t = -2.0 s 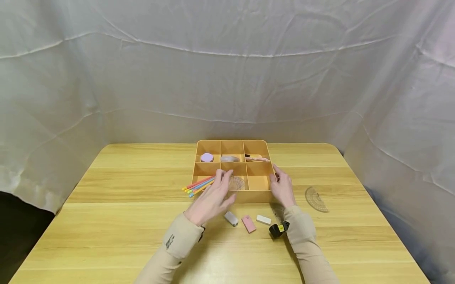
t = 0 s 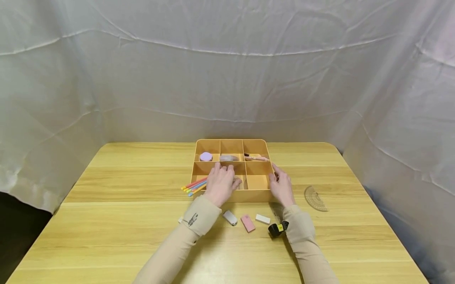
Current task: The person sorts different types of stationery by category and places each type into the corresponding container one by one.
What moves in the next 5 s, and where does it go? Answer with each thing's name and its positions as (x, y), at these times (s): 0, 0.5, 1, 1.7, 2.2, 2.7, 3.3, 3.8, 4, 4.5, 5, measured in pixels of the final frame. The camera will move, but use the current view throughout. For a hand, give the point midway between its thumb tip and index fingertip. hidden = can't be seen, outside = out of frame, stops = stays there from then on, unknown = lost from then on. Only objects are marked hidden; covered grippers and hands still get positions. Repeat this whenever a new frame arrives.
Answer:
clear plastic protractor: (277, 211) (277, 211) (277, 211) (277, 211) (277, 211) (277, 211) (279, 218) (280, 219) stops
left hand: (238, 177) (196, 159) (193, 166) stops
right hand: (273, 168) (272, 168) (273, 168) (273, 167) (285, 179) (282, 205) (280, 209) (282, 211) (282, 210) (282, 214) (284, 215)

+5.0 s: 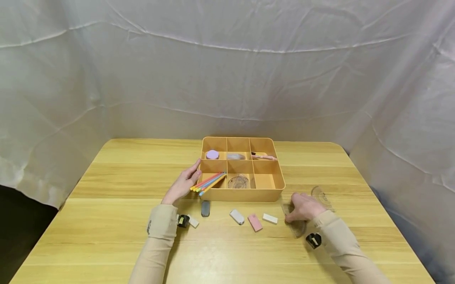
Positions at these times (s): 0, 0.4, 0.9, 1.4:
clear plastic protractor: (296, 221) (296, 220) (296, 210) (285, 186)
right hand: (292, 216) (291, 215) (293, 205) (281, 180)

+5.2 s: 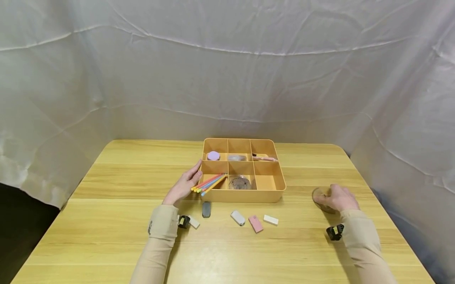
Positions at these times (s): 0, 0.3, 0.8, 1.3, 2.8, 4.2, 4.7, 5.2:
clear plastic protractor: (322, 200) (322, 200) (322, 199) (322, 199) (320, 198) (293, 176) (263, 170) (241, 171)
right hand: (323, 197) (325, 195) (326, 194) (326, 191) (321, 191) (291, 171) (259, 168) (239, 169)

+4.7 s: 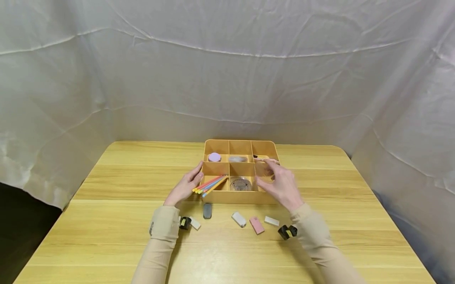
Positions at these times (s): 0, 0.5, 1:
clear plastic protractor: (264, 171) (242, 172) (239, 173)
right hand: (260, 169) (240, 170) (236, 173)

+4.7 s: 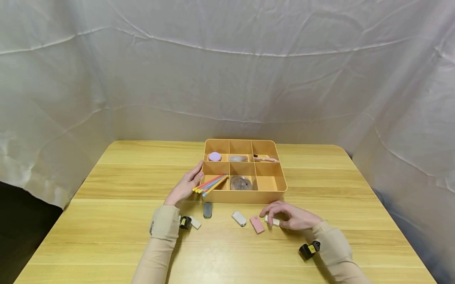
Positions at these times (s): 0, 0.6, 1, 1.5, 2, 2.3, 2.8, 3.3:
white rectangular eraser: (272, 221) (272, 221) (272, 221) (272, 221) (272, 217) (273, 210) (277, 184) (275, 178)
right hand: (277, 225) (277, 226) (273, 225) (271, 224) (272, 219) (273, 211) (276, 186) (274, 178)

